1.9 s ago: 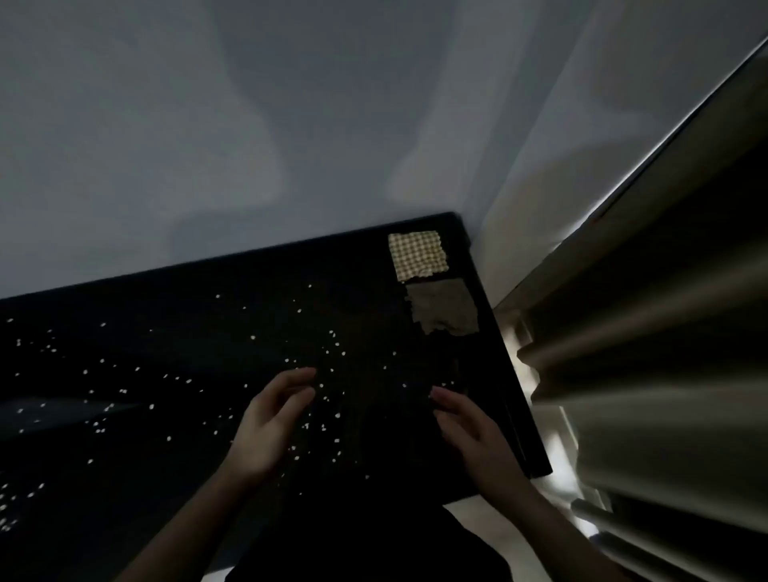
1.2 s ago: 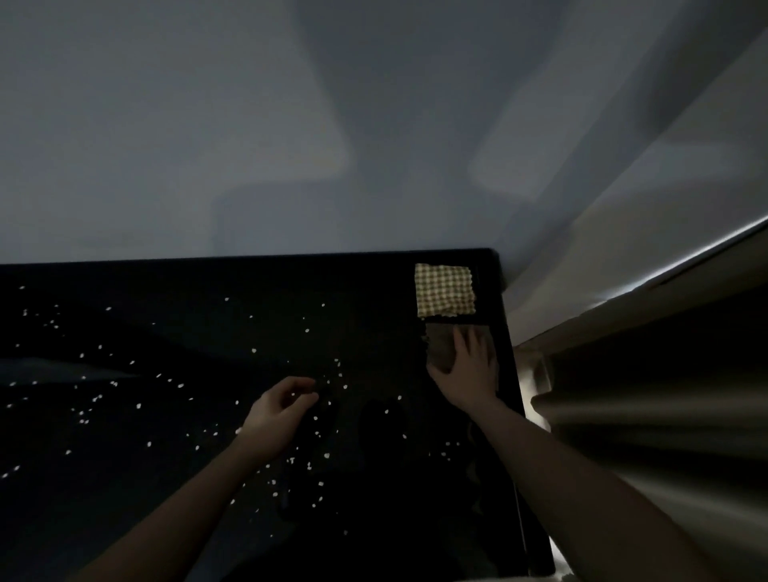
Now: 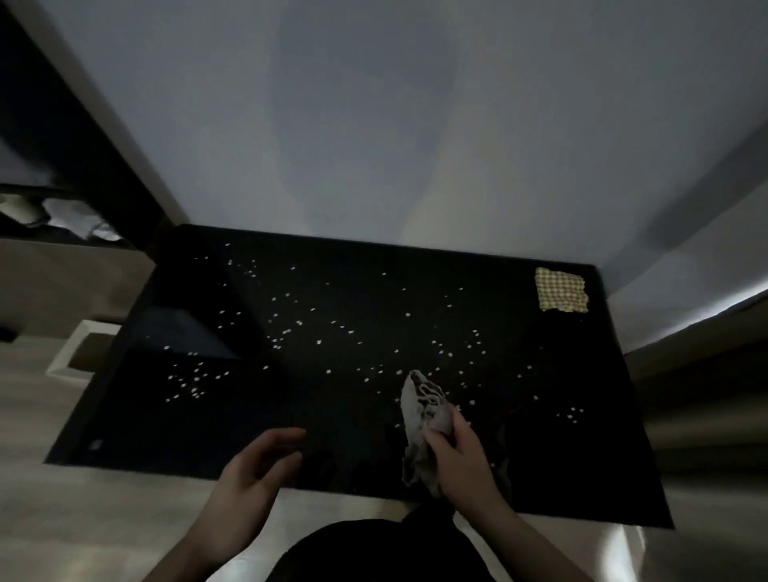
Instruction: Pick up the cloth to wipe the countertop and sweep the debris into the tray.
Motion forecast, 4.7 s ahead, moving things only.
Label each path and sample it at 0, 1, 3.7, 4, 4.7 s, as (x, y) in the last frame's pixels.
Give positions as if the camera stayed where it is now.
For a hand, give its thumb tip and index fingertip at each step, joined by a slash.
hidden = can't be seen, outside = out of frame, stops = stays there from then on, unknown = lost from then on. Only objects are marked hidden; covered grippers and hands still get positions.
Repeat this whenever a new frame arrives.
grey-brown cloth: (424, 426) (175, 360) (136, 292) (61, 317) (53, 432)
black square tray: hidden (11, 323) hidden (20, 381) outside
left hand: (297, 456)/(307, 435) (70, 404)/(85, 387) unknown
right hand: (426, 428)/(420, 406) (205, 373)/(194, 356) (141, 307)/(149, 286) (82, 337)/(91, 313) (89, 431)/(106, 415)

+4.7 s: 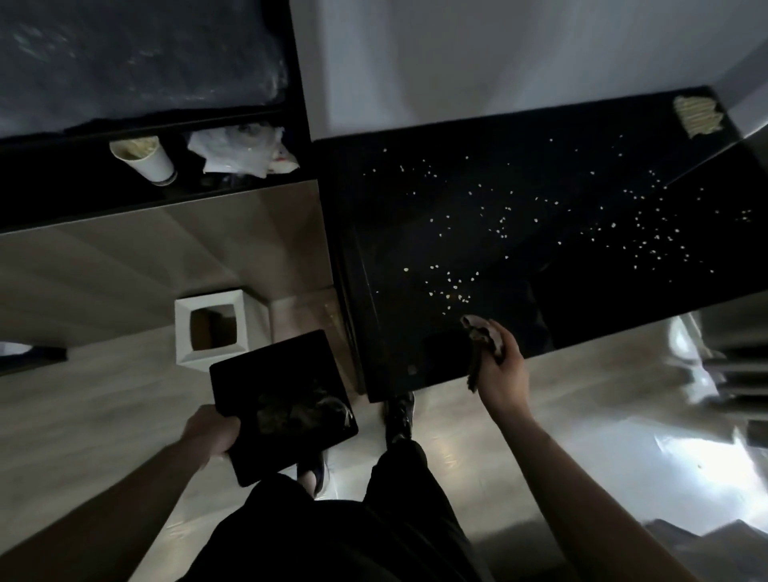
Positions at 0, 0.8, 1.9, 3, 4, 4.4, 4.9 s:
grey-brown cloth: (482, 344) (491, 301) (354, 317) (356, 302) (397, 269) (332, 304) (457, 233)
black square tray: (283, 406) (296, 368) (299, 341) (304, 332) (304, 319) stops
left hand: (228, 424)/(235, 430) (247, 391)/(250, 395) (257, 359)/(261, 361) (260, 345)/(263, 348) (263, 330)/(266, 335) (266, 328)/(262, 334) (260, 337)/(263, 344)
right hand: (484, 339)/(488, 322) (456, 306)/(490, 280) (357, 324)/(356, 301) (355, 317)/(343, 281) (387, 288)/(382, 261) (344, 300)/(335, 279) (464, 230)/(464, 214)

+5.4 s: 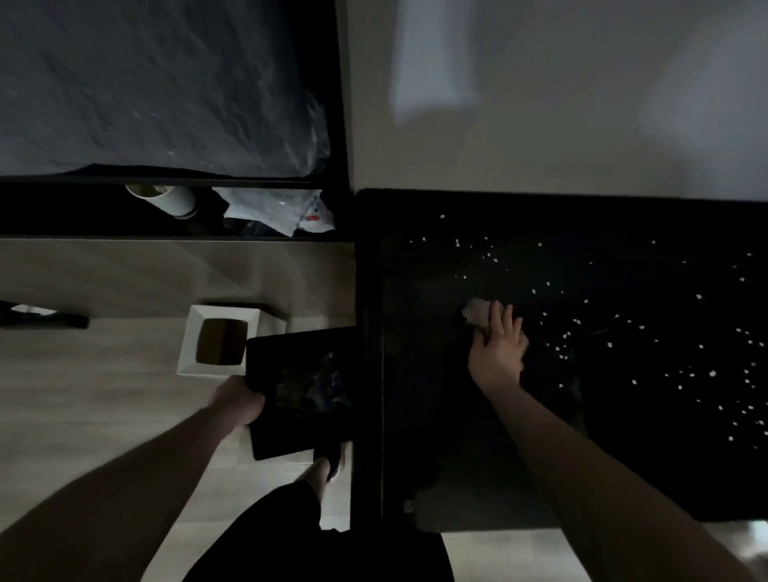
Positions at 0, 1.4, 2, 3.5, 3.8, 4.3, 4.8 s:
grey-brown cloth: (482, 317) (455, 303) (437, 291) (485, 227) (471, 222) (346, 311) (420, 212)
black square tray: (302, 391) (307, 368) (308, 364) (306, 352) (305, 349) (306, 354) (304, 347)
left hand: (254, 397)/(257, 402) (263, 373)/(264, 379) (267, 372)/(264, 375) (262, 361)/(264, 363) stops
right hand: (480, 330)/(499, 303) (441, 330)/(447, 301) (446, 299)/(444, 278) (487, 247)/(492, 222) (451, 236)/(466, 209) (348, 328)/(334, 304) (427, 226)/(430, 204)

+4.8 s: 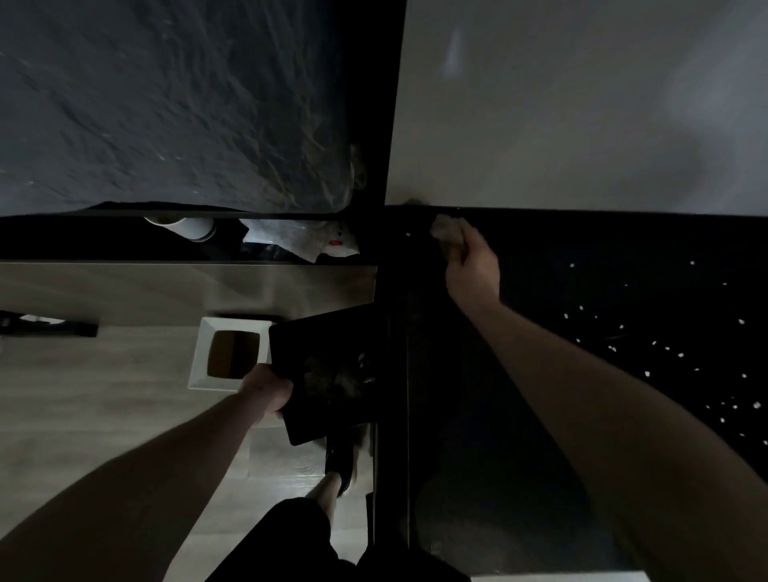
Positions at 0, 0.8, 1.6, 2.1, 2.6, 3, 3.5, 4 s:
grey-brown cloth: (449, 234) (331, 372) (428, 343) (383, 432) (472, 455) (335, 523) outside outside
black square tray: (324, 373) (321, 380) (322, 396) (308, 421) (297, 458) (293, 490) outside outside
left hand: (282, 386)/(285, 388) (278, 390)/(283, 390) (273, 406)/(273, 406) (251, 434)/(254, 436) (234, 478)/(239, 477) (233, 512)/(240, 520) outside outside
right hand: (456, 250)/(459, 226) (347, 372)/(333, 349) (422, 377)/(420, 345) (389, 441)/(384, 415) (454, 483)/(461, 443) (349, 539)/(341, 506) outside outside

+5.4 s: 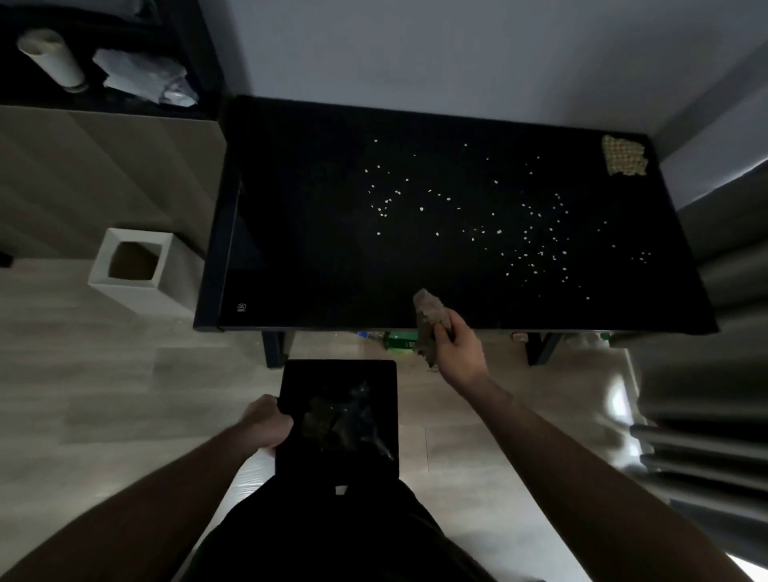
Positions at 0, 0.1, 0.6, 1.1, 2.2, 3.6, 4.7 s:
grey-brown cloth: (428, 323) (427, 313) (428, 251) (383, 193) (392, 240) (451, 220) (445, 200)
black square tray: (338, 419) (336, 414) (323, 400) (333, 396) (343, 382) (348, 383) (352, 377)
left hand: (282, 421)/(287, 428) (283, 414)/(285, 419) (274, 406)/(273, 414) (287, 400)/(289, 407) (297, 386)/(297, 394) (304, 394)/(306, 403) (309, 392)/(313, 397)
right hand: (437, 322)/(432, 310) (435, 314)/(430, 303) (435, 246)/(429, 237) (390, 202)/(382, 186) (395, 260)/(388, 247) (449, 240)/(446, 223) (452, 207)/(447, 187)

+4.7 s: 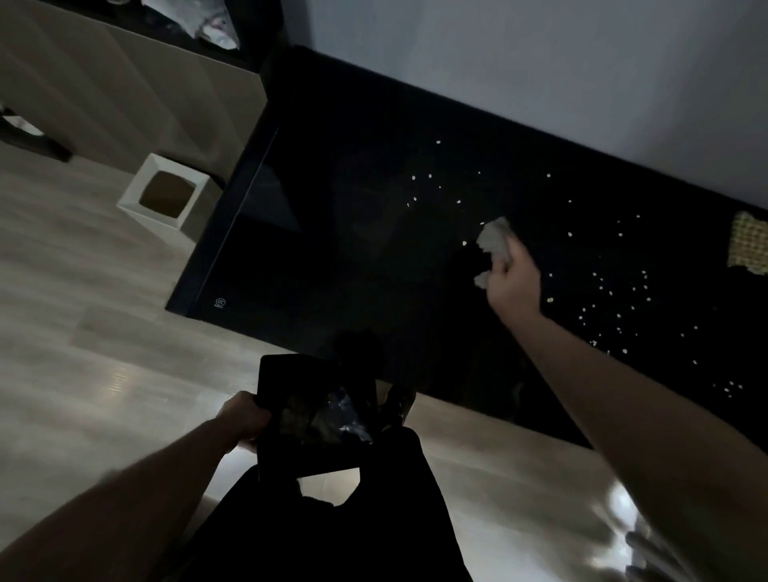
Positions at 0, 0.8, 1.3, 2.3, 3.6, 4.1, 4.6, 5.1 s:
grey-brown cloth: (493, 247) (383, 321) (366, 336) (420, 187) (437, 191) (439, 141) (340, 301) (373, 362)
left hand: (264, 419)/(268, 424) (273, 417)/(276, 422) (268, 413)/(265, 419) (262, 413)/(264, 415) (262, 406)/(265, 410) (264, 409)/(265, 411) (269, 400)/(272, 404) (261, 404)/(267, 412)
right hand: (498, 259)/(501, 231) (383, 347)/(372, 317) (378, 342)/(363, 318) (412, 207)/(407, 181) (442, 193)/(443, 168) (420, 150)/(433, 126) (338, 318)/(325, 294) (384, 374)/(373, 341)

